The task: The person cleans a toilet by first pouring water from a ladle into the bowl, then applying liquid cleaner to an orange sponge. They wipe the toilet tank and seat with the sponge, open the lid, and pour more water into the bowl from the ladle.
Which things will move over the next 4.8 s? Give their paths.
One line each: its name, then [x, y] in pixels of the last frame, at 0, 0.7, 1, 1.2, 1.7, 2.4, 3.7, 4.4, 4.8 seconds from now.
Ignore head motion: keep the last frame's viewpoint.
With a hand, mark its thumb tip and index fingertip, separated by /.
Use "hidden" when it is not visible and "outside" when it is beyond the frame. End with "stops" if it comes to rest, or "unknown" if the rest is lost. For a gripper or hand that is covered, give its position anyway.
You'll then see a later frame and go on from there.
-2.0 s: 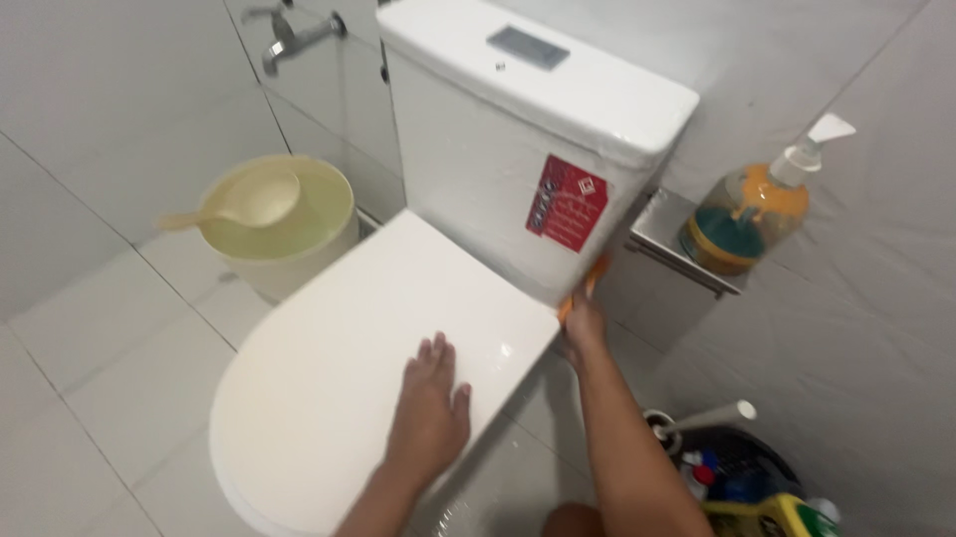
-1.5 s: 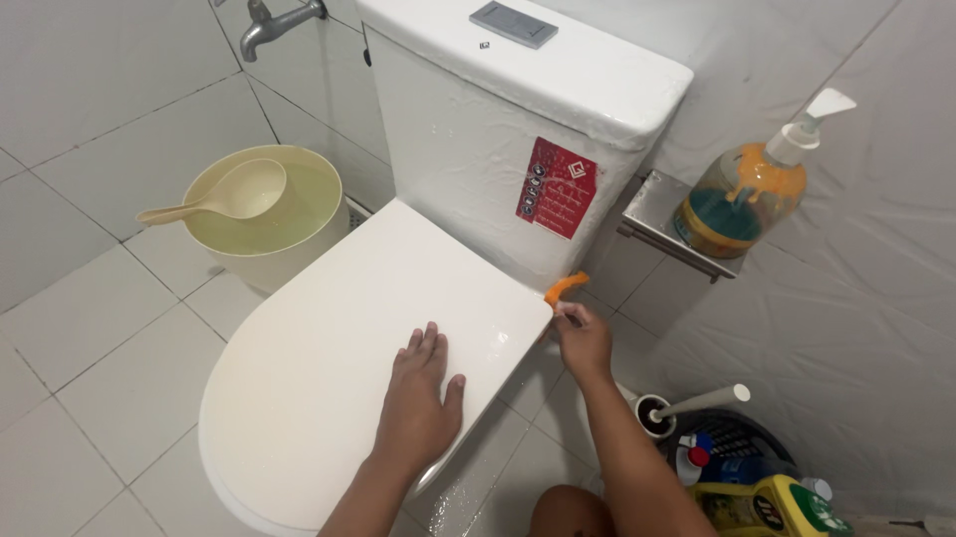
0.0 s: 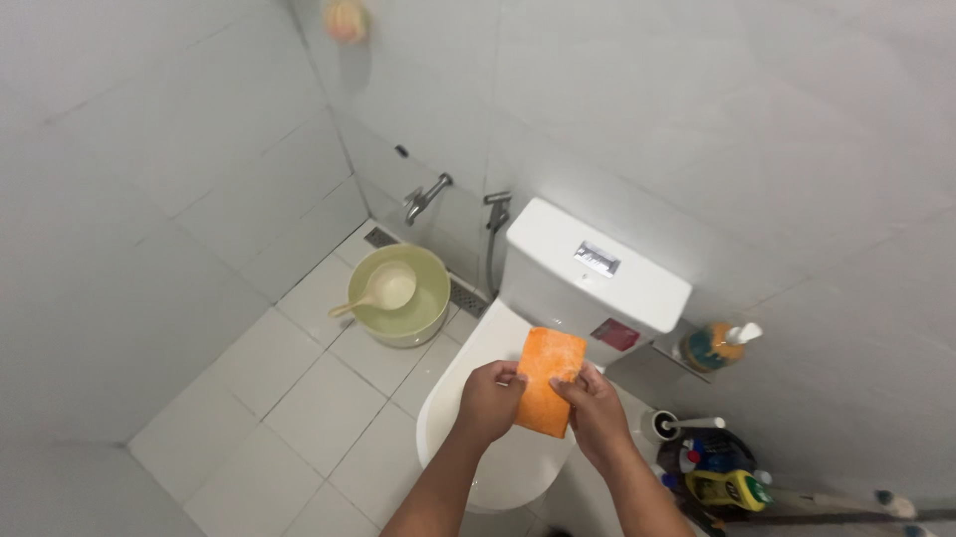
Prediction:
orange sponge: [548, 380] [518, 278] [503, 246] [512, 204] [507, 206] [509, 243] [518, 217] [505, 235] [499, 263]
left hand: [523, 376]/[518, 368] [504, 283]/[506, 272] [482, 242]/[485, 227] [509, 217]/[519, 200] [512, 217]/[511, 215] [500, 222]/[520, 240] [489, 214]/[526, 227] [482, 226]/[522, 236] [478, 245]/[514, 256]
right hand: [556, 377]/[557, 360] [525, 288]/[532, 284] [509, 255]/[507, 273] [517, 233]/[516, 241] [543, 259]/[554, 269] [549, 249]/[541, 262] [536, 249]/[533, 260] [535, 252]/[528, 262] [538, 252]/[535, 266]

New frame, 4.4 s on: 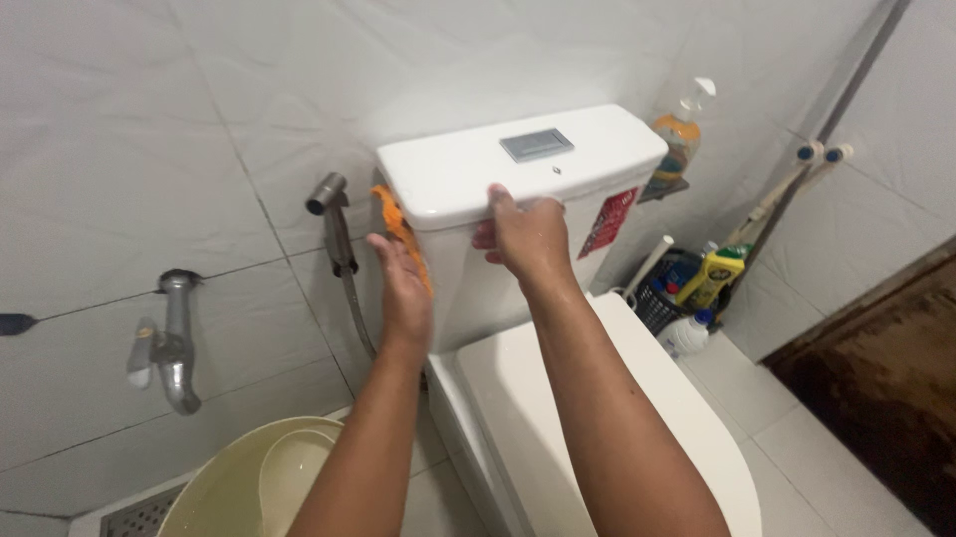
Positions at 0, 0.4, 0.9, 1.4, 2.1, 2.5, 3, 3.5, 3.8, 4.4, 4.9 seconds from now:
orange sponge: [400, 231] [426, 278] [421, 264] [428, 254] [445, 266] [453, 257] [471, 250] [471, 249] [554, 232] [475, 301] [426, 328]
left hand: [367, 241]/[408, 221] [386, 280]/[421, 259] [399, 286]/[423, 258] [425, 278]/[406, 235] [434, 305]/[432, 262] [422, 374]/[408, 342] [410, 371]/[404, 348] [413, 369]/[407, 346] [411, 369]/[405, 347] [416, 363]/[412, 342] [443, 346]/[423, 332]
right hand: [494, 185]/[488, 217] [496, 181]/[501, 212] [497, 181]/[491, 209] [498, 182]/[493, 210] [474, 248]/[482, 255] [450, 267]/[469, 258] [491, 240]/[515, 232] [484, 244]/[502, 240] [571, 203]/[591, 206] [466, 308]/[475, 307] [454, 345]/[451, 326]

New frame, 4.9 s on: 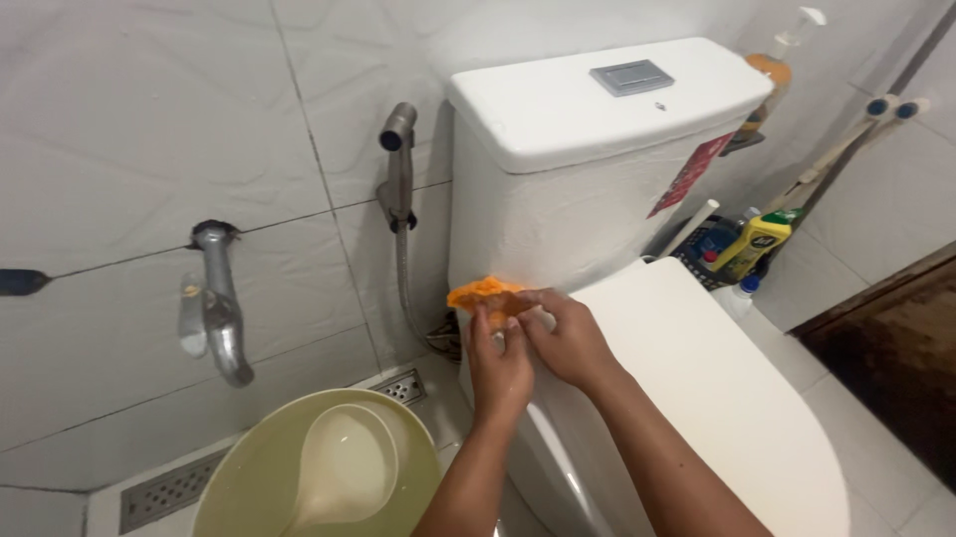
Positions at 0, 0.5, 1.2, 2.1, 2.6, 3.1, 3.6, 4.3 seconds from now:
orange sponge: [490, 298] [467, 288] [455, 281] [462, 282] [499, 336] [508, 345] [513, 360] [666, 264]
left hand: [509, 318]/[481, 304] [478, 293]/[461, 282] [456, 284]/[469, 282] [465, 280]/[481, 287] [512, 360]/[499, 329] [523, 383]/[508, 349] [523, 393]/[515, 361] [546, 357]/[517, 321]
right hand: [525, 317]/[518, 297] [567, 341]/[567, 321] [565, 344]/[562, 322] [568, 342]/[566, 321] [564, 347]/[562, 325] [572, 355]/[568, 333] [566, 384]/[562, 361] [652, 276]/[656, 280]

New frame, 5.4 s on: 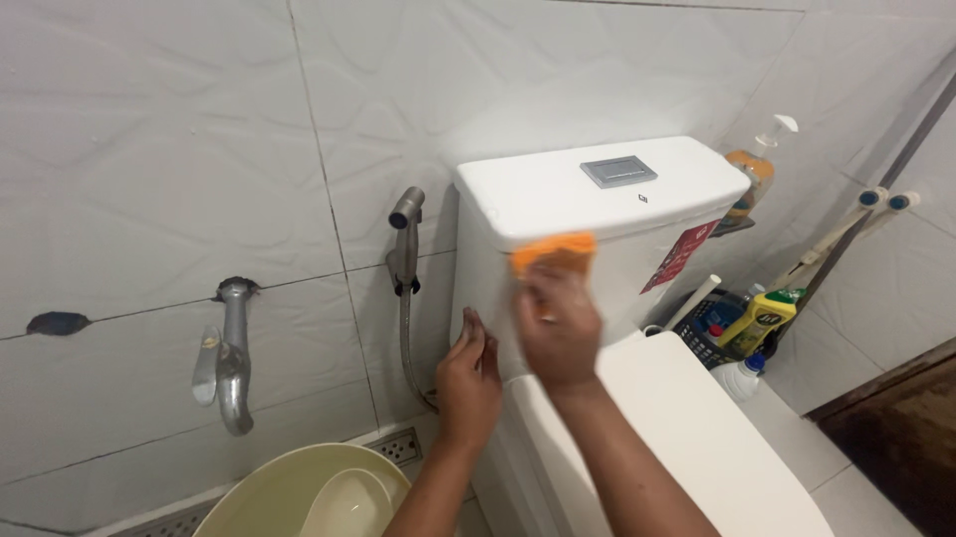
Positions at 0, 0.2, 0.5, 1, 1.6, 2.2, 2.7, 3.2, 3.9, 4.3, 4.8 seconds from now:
orange sponge: [553, 257] [536, 255] [531, 260] [518, 272] [548, 198] [571, 208] [567, 189] [581, 269] [620, 262] [614, 266] [642, 267]
left hand: [490, 338]/[479, 309] [487, 339]/[477, 310] [490, 340]/[474, 310] [499, 361]/[474, 324] [506, 356]/[471, 312] [518, 256]/[467, 212] [520, 272]/[475, 239] [527, 303]/[475, 276] [527, 298]/[474, 281] [521, 305]/[472, 288] [526, 308]/[475, 292]
right hand: [533, 276]/[538, 272] [522, 285]/[521, 273] [517, 283]/[515, 271] [499, 300]/[493, 279] [531, 251]/[530, 213] [560, 200]/[569, 219] [547, 233]/[547, 222] [565, 277]/[570, 275] [624, 248]/[618, 258] [632, 243]/[631, 246] [671, 244]/[666, 245]

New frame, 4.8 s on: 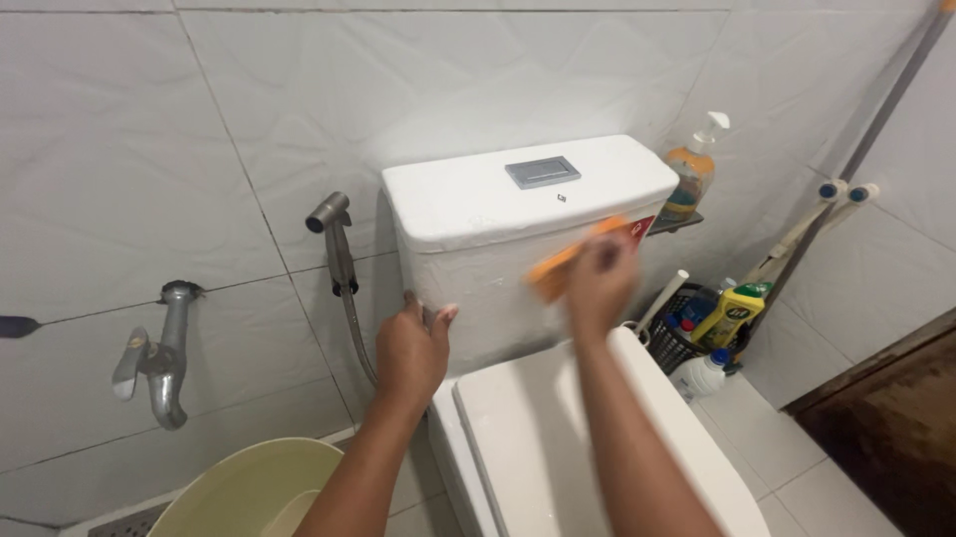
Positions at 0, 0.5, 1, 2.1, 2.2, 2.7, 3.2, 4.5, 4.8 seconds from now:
orange sponge: [572, 260] [532, 330] [670, 354] [781, 529] [747, 525] [651, 516] outside [518, 508] [447, 446]
white toilet lid: [590, 445] [590, 445] [590, 445] [590, 445] [590, 445] [590, 445] [622, 437] [735, 345] [706, 298]
left hand: [454, 303]/[409, 290] [451, 311]/[415, 305] [459, 330]/[431, 334] outside outside/[695, 526] [637, 509]/[624, 515] outside [492, 525]/[503, 514] [425, 474]/[429, 455]
right hand: [596, 235]/[594, 237] [562, 307]/[567, 310] [701, 346]/[686, 339] [826, 533]/[814, 531] outside/[776, 521] outside outside [824, 455]/[824, 464] [779, 331]/[772, 325]

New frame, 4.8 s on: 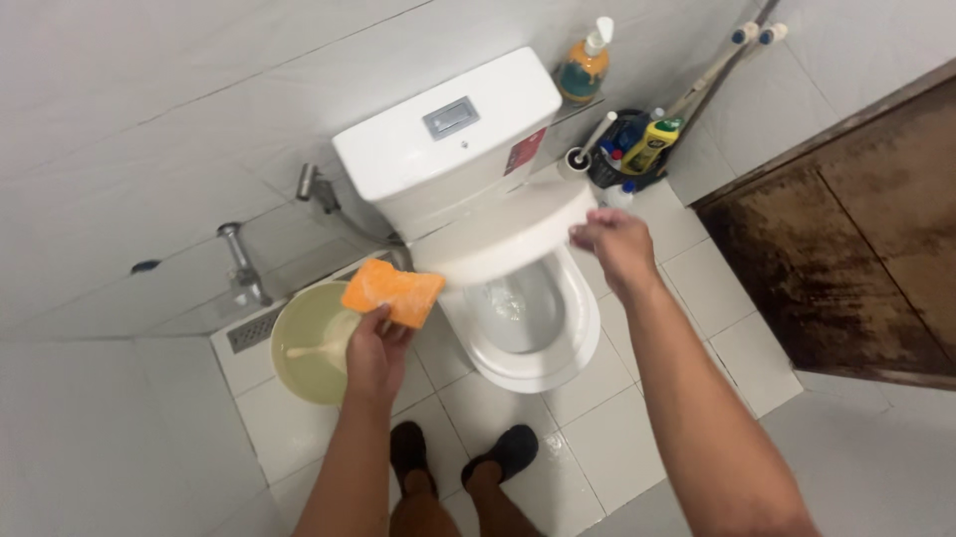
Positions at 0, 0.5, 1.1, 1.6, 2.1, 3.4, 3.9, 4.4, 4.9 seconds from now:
orange sponge: [393, 292] [390, 289] [426, 270] [440, 259] [434, 253] [436, 187] [436, 177] [440, 182] [432, 216]
white toilet lid: [500, 234] [464, 157] [464, 158] [471, 176] [479, 195] [485, 162] [490, 154] [490, 153] [471, 166]
left hand: [381, 307]/[386, 296] [383, 300]/[381, 305] [419, 283]/[416, 271] [431, 273]/[424, 264] [428, 271]/[423, 262] [423, 211]/[415, 203] [416, 202]/[410, 195] [424, 207]/[416, 196] [419, 240]/[410, 230]
right hand: [577, 226]/[585, 216] [526, 131]/[548, 119] [524, 134]/[549, 117] [533, 155]/[557, 138] [544, 184]/[569, 161] [550, 380]/[550, 349] [541, 387]/[538, 363] [566, 373]/[566, 344] [534, 348]/[549, 322]

